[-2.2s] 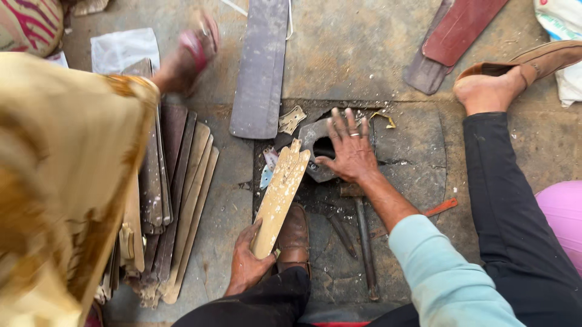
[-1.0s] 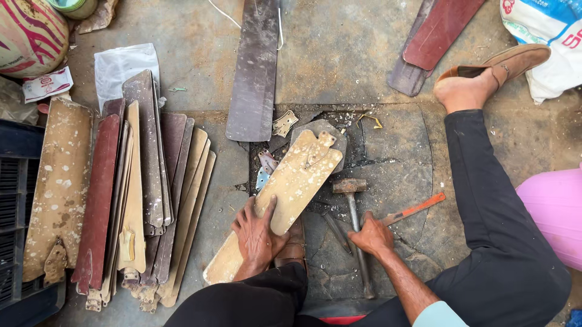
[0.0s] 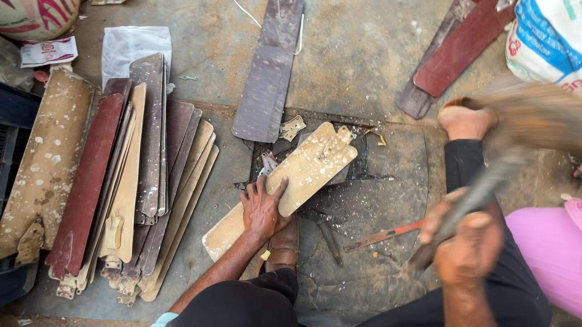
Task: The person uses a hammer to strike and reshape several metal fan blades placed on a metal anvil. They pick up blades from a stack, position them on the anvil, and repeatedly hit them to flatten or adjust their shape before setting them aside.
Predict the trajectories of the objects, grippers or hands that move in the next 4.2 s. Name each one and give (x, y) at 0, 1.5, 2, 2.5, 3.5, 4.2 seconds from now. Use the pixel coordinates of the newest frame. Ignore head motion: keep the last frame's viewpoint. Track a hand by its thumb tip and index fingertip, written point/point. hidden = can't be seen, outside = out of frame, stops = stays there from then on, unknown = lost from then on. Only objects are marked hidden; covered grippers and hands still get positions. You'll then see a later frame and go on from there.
beige paint-speckled fan blade: (284, 191) (298, 172) (311, 176) (291, 188) (296, 188) (304, 176)
metal-handled hammer: (486, 182) (373, 165) (356, 172) (367, 176) (450, 150) (370, 177)
left hand: (289, 220)/(285, 178) (289, 202)/(288, 174) (292, 188)/(294, 172) (284, 186)/(270, 186) (289, 181)/(278, 183) (295, 175)/(282, 178)
right hand: (468, 218)/(446, 204) (363, 119)/(360, 132) (342, 140)/(345, 153) (371, 183)/(366, 198) (442, 178)/(420, 180) (378, 194)/(375, 207)

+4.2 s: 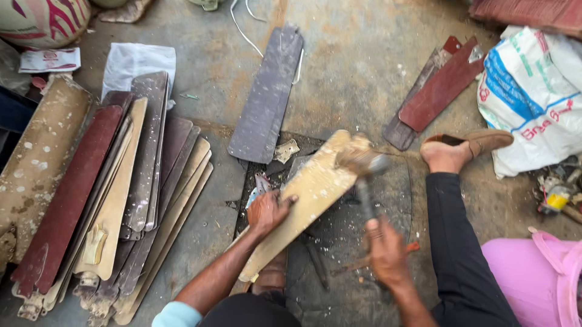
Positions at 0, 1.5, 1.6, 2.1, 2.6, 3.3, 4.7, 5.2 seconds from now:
beige paint-speckled fan blade: (300, 202) (291, 210) (292, 212) (287, 209) (304, 192) (274, 95) (263, 108) (263, 108)
metal-handled hammer: (368, 207) (402, 194) (466, 181) (355, 250) (356, 261) (354, 254) hidden (353, 246)
dark purple speckled fan blade: (146, 154) (146, 154) (146, 154) (146, 154) (146, 154) (146, 154) (155, 148) (255, 142)
left hand: (293, 200)/(278, 202) (289, 204)/(273, 206) (290, 202)/(274, 204) (292, 210)/(269, 189) (291, 229)/(289, 189) (262, 104)/(241, 89) (145, 207)/(140, 206) (192, 197)/(193, 193)
right hand: (374, 224)/(369, 238) (402, 217)/(389, 226) (444, 211)/(424, 208) (355, 251)/(350, 264) (346, 258)/(348, 273) (341, 256)/(345, 267) unknown

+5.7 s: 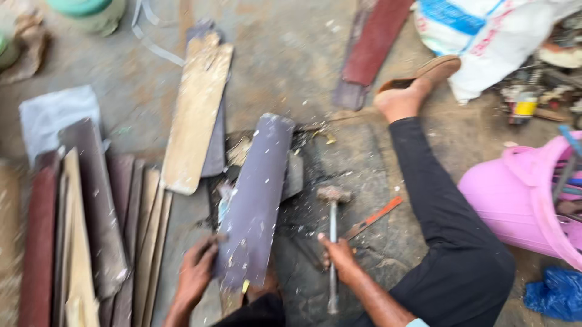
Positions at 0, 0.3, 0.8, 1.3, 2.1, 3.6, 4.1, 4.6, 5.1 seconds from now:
metal-handled hammer: (333, 234) (334, 237) (336, 231) (341, 227) (344, 234) (327, 231) (333, 228) (345, 217) (369, 165)
dark purple speckled fan blade: (255, 200) (259, 199) (165, 219) (332, 251) (362, 181) (253, 206) (260, 206) (255, 202) (248, 197)
left hand: (212, 245)/(213, 231) (209, 250)/(224, 229) (135, 230)/(128, 221) (297, 277)/(267, 266) (367, 129)/(343, 129) (252, 187)/(227, 181) (257, 200)/(237, 195) (258, 193)/(238, 192) (257, 189)/(239, 194)
right hand: (319, 234)/(324, 242) (320, 236)/(328, 245) (325, 232)/(327, 238) (334, 235)/(335, 238) (334, 251)/(342, 247) (318, 242)/(324, 246) (322, 230)/(322, 232) (336, 229)/(342, 235) (353, 190)/(350, 184)

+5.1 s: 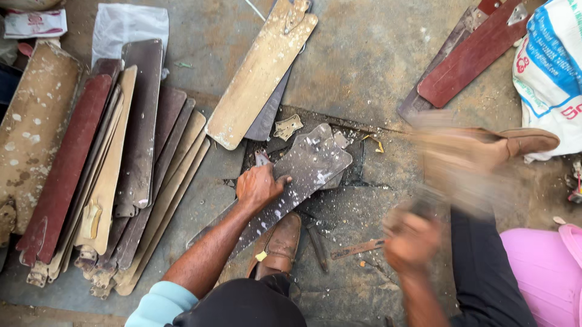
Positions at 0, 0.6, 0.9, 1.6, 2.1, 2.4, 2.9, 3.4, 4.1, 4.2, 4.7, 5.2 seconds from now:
metal-handled hammer: (427, 200) (540, 213) (359, 186) (390, 188) (481, 176) (383, 181) (571, 195) (380, 157) (367, 176) (385, 185) (352, 175) (581, 184)
dark purple speckled fan blade: (282, 186) (285, 189) (285, 189) (285, 192) (286, 190) (288, 191) (286, 194) (285, 182) (292, 181) (292, 186) (297, 174) (298, 175)
left hand: (291, 180)/(270, 177) (294, 179)/(273, 177) (294, 179)/(275, 174) (295, 179)/(275, 176) (295, 180)/(274, 178) (296, 182)/(276, 178) (295, 182)/(275, 180) (294, 177)/(273, 174) (297, 173)/(279, 165) (300, 173)/(280, 164) (307, 164)/(271, 146) (307, 163)/(272, 138)
right hand: (401, 221)/(397, 211) (518, 239)/(473, 218) (366, 191)/(367, 194) (373, 191)/(373, 195) (464, 209)/(429, 205) (378, 200)/(381, 199) (540, 226)/(494, 206) (387, 179)/(379, 196) (371, 195)/(363, 210) (393, 201)/(380, 216) (362, 188)/(366, 204) (509, 213)/(467, 193)

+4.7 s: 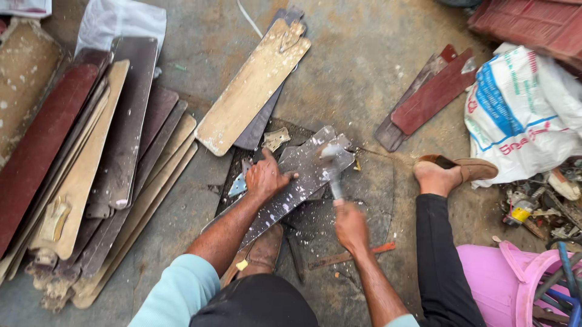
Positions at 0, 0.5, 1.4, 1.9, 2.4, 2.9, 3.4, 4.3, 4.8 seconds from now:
metal-handled hammer: (337, 191) (531, 202) (340, 194) (340, 255) (333, 259) (331, 260) (332, 253) (330, 250) (331, 247)
dark purple speckled fan blade: (284, 186) (285, 183) (286, 190) (290, 187) (302, 191) (300, 194) (288, 178) (283, 79) (283, 79)
left hand: (297, 177)/(264, 157) (298, 176)/(266, 149) (297, 180)/(265, 158) (274, 169)/(269, 165) (276, 191)/(298, 211) (279, 194)/(296, 206) (253, 174)/(279, 176) (241, 171)/(243, 174) (206, 164)/(189, 154)
right hand: (347, 202)/(348, 218) (480, 223)/(444, 207) (335, 196)/(340, 206) (340, 256)/(330, 271) (323, 259)/(322, 273) (320, 262)/(318, 274) (318, 259)/(315, 270) (314, 256)/(311, 270) (310, 252)/(310, 269)

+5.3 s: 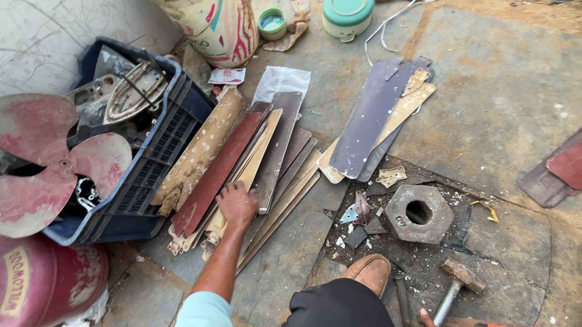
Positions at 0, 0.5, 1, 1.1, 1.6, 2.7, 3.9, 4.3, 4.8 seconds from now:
metal-handled hammer: (447, 304) (448, 299) (442, 300) (442, 301) (432, 304) (441, 306) (459, 230) (446, 240) (445, 239)
beige fan blade with gold ornament: (244, 177) (248, 148) (358, 102) (454, 116) (377, 186) (403, 233) (385, 233) (388, 233) (382, 231)
left hand: (251, 190)/(239, 184) (224, 175)/(224, 182) (327, 165)/(328, 164) (365, 171)/(368, 166) (375, 202)/(350, 186) (372, 246)/(364, 232) (371, 240)/(352, 232) stops
right hand: (408, 291)/(409, 307) (407, 295)/(404, 286) (419, 298)/(418, 317) (419, 301)/(414, 315) (412, 305)/(410, 321) (423, 306)/(421, 309) (457, 246)/(464, 252) (445, 255)/(462, 260) (443, 247)/(460, 254)

